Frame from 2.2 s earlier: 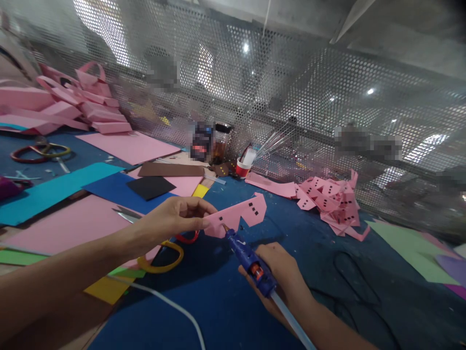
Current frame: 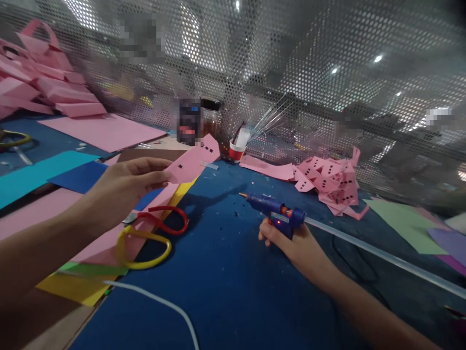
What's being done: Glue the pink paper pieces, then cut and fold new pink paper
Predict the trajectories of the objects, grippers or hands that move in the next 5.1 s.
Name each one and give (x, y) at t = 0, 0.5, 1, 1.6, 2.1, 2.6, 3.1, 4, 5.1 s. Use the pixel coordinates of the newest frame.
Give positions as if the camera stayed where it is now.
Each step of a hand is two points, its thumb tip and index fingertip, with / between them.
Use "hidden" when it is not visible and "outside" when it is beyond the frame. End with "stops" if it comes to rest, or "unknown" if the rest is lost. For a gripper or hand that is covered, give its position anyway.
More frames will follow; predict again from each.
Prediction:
pink paper cutout with black squares: (193, 161) (193, 164) (194, 166) (192, 163) (194, 165) (194, 165) (194, 165) (220, 194) (222, 198)
blue hot glue gun: (277, 212) (271, 211) (267, 216) (266, 215) (265, 221) (263, 223) (267, 218) (262, 226) (253, 233)
right hand: (262, 224)/(262, 230) (264, 220)/(264, 223) (260, 226)/(259, 227) (258, 226)/(255, 223) (261, 234)/(262, 233) (259, 233)/(263, 238) (261, 230)/(259, 223) (247, 245)/(249, 238) (239, 247)/(250, 251)

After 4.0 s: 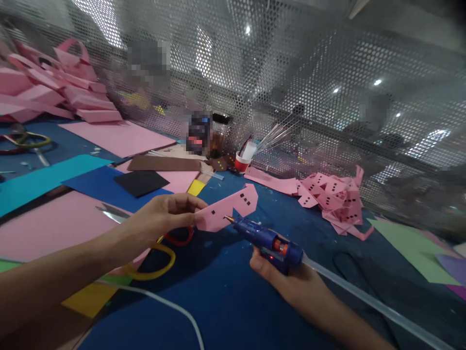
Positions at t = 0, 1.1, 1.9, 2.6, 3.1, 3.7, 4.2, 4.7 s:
blue hot glue gun: (267, 242) (259, 250) (257, 251) (256, 252) (257, 255) (262, 251) (259, 251) (258, 252)
right hand: (253, 262)/(253, 254) (245, 264)/(256, 269) (244, 264)/(260, 271) (244, 266)/(258, 272) (244, 268)/(257, 274) (249, 263)/(263, 269) stops

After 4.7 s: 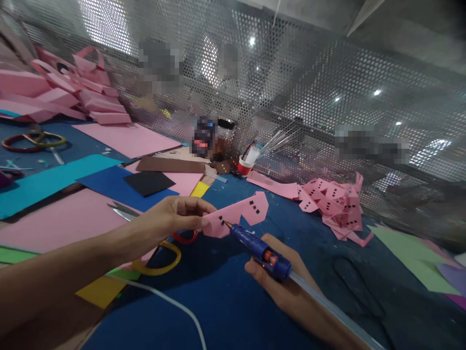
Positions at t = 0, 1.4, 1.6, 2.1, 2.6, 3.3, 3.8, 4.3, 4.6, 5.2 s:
pink paper cutout with black squares: (235, 213) (236, 212) (236, 212) (235, 212) (236, 212) (235, 211) (228, 197) (236, 194) (252, 203) (250, 207)
blue hot glue gun: (261, 252) (257, 257) (258, 255) (257, 255) (262, 255) (265, 254) (288, 262) (291, 278) (300, 277) (292, 276)
left hand: (214, 222)/(221, 218) (214, 222)/(220, 217) (215, 222)/(221, 217) (216, 222)/(222, 217) (215, 220)/(219, 217) (214, 219)/(219, 215) (208, 209)/(210, 201) (218, 206)/(215, 201) (232, 213)/(231, 207) (229, 221)/(228, 214)
right hand: (251, 262)/(265, 271) (247, 270)/(261, 275) (248, 267)/(263, 273) (247, 268)/(262, 273) (250, 266)/(265, 274) (252, 264)/(266, 274) (272, 276)/(274, 274) (277, 296)/(278, 295) (284, 297)/(282, 290) (281, 289)/(290, 295)

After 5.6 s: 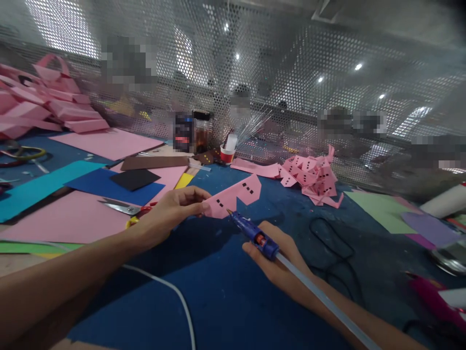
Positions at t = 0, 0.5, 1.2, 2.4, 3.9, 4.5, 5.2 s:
pink paper cutout with black squares: (232, 195) (232, 197) (232, 197) (232, 197) (232, 197) (230, 194) (193, 155)
blue hot glue gun: (254, 234) (253, 237) (252, 237) (253, 237) (252, 238) (258, 233) (264, 224)
left hand: (212, 206)/(212, 203) (213, 207)/(213, 204) (214, 208)/(214, 205) (214, 207)/(214, 204) (214, 207)/(213, 204) (212, 207)/(212, 202) (178, 168)/(178, 167)
right hand: (247, 244)/(263, 251) (247, 245)/(261, 252) (247, 245)/(261, 252) (247, 245)/(263, 253) (247, 245)/(263, 254) (249, 242)/(261, 250) (253, 235)/(257, 233)

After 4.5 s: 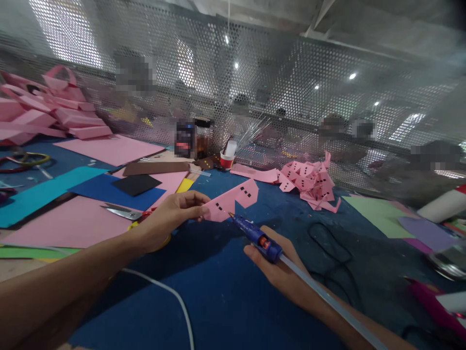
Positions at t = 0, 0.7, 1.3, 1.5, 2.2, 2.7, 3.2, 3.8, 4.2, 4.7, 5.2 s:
pink paper cutout with black squares: (230, 199) (195, 162) (178, 157) (179, 160) (185, 162) stops
blue hot glue gun: (257, 237) (263, 229) (256, 202) (255, 203) (254, 210) (245, 226) (242, 229) (253, 211) (254, 209) (245, 223) (237, 230)
left hand: (212, 212)/(213, 207) (181, 174)/(180, 173) (162, 168)/(164, 165) (159, 172)/(162, 168) (173, 176)/(170, 172) (171, 174)/(168, 173) (173, 175)/(169, 173) (172, 177)/(169, 173) (169, 177)/(168, 174) (173, 177)/(170, 174) (172, 175)/(169, 173)
right hand: (248, 247)/(261, 255) (253, 240)/(256, 238) (249, 212)/(251, 217) (249, 212)/(248, 210) (247, 219)/(249, 222) (238, 235)/(244, 236) (237, 239)/(246, 242) (247, 217)/(250, 221) (249, 216)/(251, 218) (239, 232)/(246, 235) (231, 239)/(244, 242)

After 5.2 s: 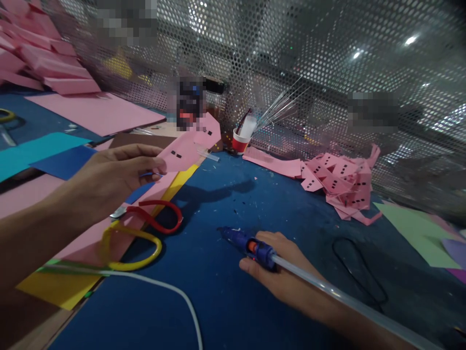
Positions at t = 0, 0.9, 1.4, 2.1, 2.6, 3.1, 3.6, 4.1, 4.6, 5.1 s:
pink paper cutout with black squares: (188, 145) (204, 157) (247, 199) (262, 215) (262, 218) (262, 218) (265, 222) stops
blue hot glue gun: (250, 247) (268, 237) (303, 257) (302, 290) (294, 290) (296, 294) (289, 293) (294, 295) (292, 294) (290, 293)
left hand: (167, 161)/(163, 157) (179, 176)/(180, 169) (219, 218)/(218, 210) (235, 233)/(234, 224) (235, 236)/(236, 225) (234, 237)/(235, 226) (235, 238)/(237, 230) stops
right hand: (242, 260)/(259, 267) (252, 254)/(256, 247) (280, 283)/(281, 262) (288, 300)/(302, 314) (285, 298)/(292, 306) (286, 296)/(294, 304) (281, 299)/(288, 299) (286, 300)/(292, 305) (285, 301)/(292, 307) (282, 298)/(288, 298)

